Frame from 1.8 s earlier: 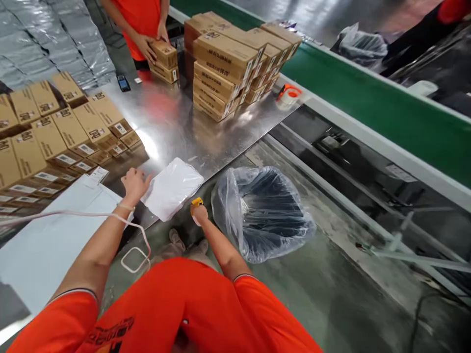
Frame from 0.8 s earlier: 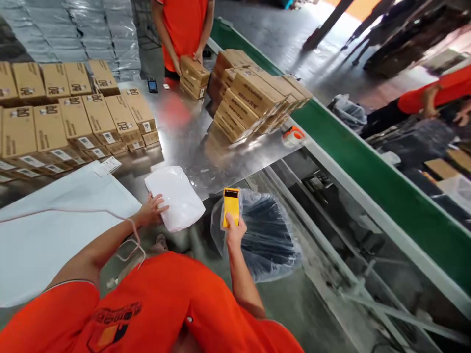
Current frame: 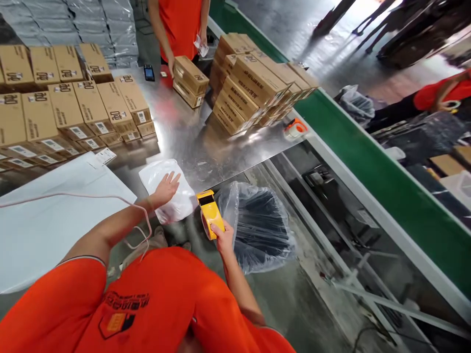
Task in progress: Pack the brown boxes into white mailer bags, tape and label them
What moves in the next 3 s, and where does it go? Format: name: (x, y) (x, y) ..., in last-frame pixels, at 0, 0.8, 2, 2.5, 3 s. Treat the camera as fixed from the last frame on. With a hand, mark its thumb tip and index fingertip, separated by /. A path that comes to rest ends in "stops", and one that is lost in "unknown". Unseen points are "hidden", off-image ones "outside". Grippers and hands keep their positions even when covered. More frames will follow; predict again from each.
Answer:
yellow tape dispenser: (210, 214) (183, 209) (202, 252) (191, 218) (179, 181)
left hand: (178, 190)/(182, 189) (167, 172)/(162, 173) (169, 164)/(162, 168) (167, 163)/(161, 168) (154, 151)/(154, 152)
right hand: (209, 225)/(212, 227) (186, 222)/(192, 223) (201, 266)/(205, 273) unknown

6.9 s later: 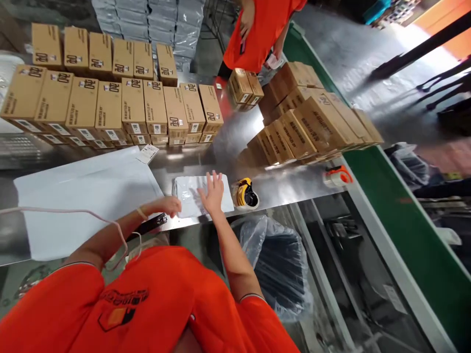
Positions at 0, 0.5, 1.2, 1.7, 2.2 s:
white shipping label: (147, 154) (148, 152) (187, 176) (209, 186) (212, 187)
left hand: (179, 213)/(176, 212) (149, 159)/(138, 153) (187, 189)/(183, 186) (206, 199)/(201, 194) (207, 199)/(200, 188)
right hand: (197, 188)/(203, 175) (177, 202)/(182, 186) (203, 178)/(200, 180) (226, 177)/(225, 181) (231, 183)/(231, 188)

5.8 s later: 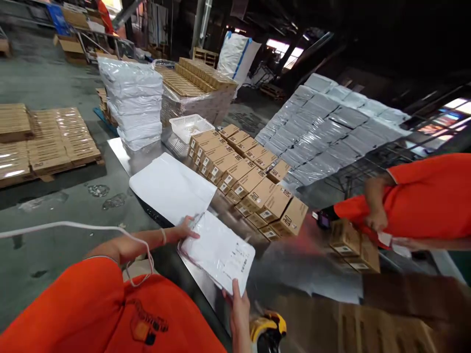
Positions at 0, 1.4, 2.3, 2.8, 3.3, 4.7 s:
small white wrapped parcel: (218, 251) (166, 144) stops
white shipping label: (237, 260) (175, 134) hidden hidden hidden hidden
brown cardboard box: (294, 215) (294, 215) (294, 217) (278, 237) (256, 264) (240, 261)
brown cardboard box: hidden hidden (272, 233) (258, 245) (238, 262) (220, 241)
left hand: (199, 237)/(196, 220) (161, 145)/(159, 142) unknown
right hand: (234, 278)/(234, 277) (180, 242)/(190, 236) (268, 222)/(285, 241) unknown

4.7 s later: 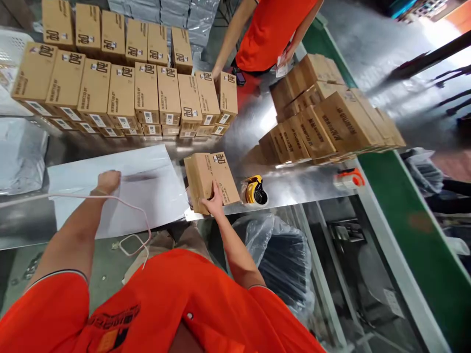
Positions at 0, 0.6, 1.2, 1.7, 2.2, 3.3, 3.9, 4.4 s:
brown cardboard box: (199, 182) (228, 196) (205, 197) (185, 198) (182, 194) (199, 247) (203, 248) (172, 231)
white shipping label: hidden (197, 196) (190, 151) stops
large white mailer bag: (118, 192) (118, 192) (118, 192) (126, 192) (118, 182) stops
left hand: (115, 172)/(115, 177) (191, 190)/(193, 190) (168, 180)/(170, 182) (122, 166)/(123, 158) (119, 222)/(117, 220) (139, 221)/(136, 225) (144, 221)/(143, 225) (145, 218)/(144, 220)
right hand: (199, 198)/(211, 180) (227, 213)/(239, 196) (205, 212)/(213, 191) (191, 215)/(191, 197) (186, 215)/(189, 194) (196, 267)/(210, 243) (198, 269)/(214, 245) (175, 263)/(183, 235)

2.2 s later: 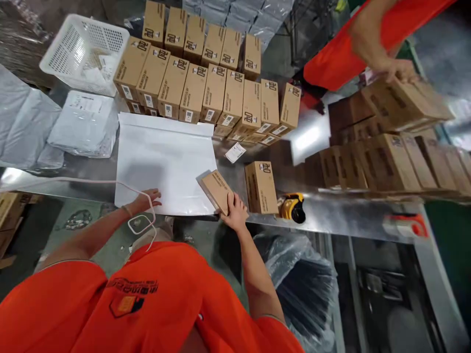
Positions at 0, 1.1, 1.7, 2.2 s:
brown cardboard box: (219, 192) (226, 247) (230, 249) (207, 223)
left hand: (160, 203)/(159, 200) (176, 207)/(173, 209) (181, 208)/(179, 211) (184, 205)/(182, 207)
right hand: (219, 213)/(226, 194) (221, 264)/(236, 246) (224, 266)/(241, 249) (204, 254)/(217, 231)

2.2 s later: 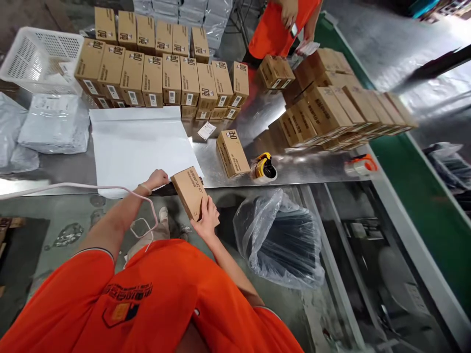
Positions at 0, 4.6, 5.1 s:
large white mailer bag: (144, 152) (160, 171) (156, 169)
left hand: (168, 182)/(167, 184) (125, 191)/(129, 196) (179, 209)/(184, 207)

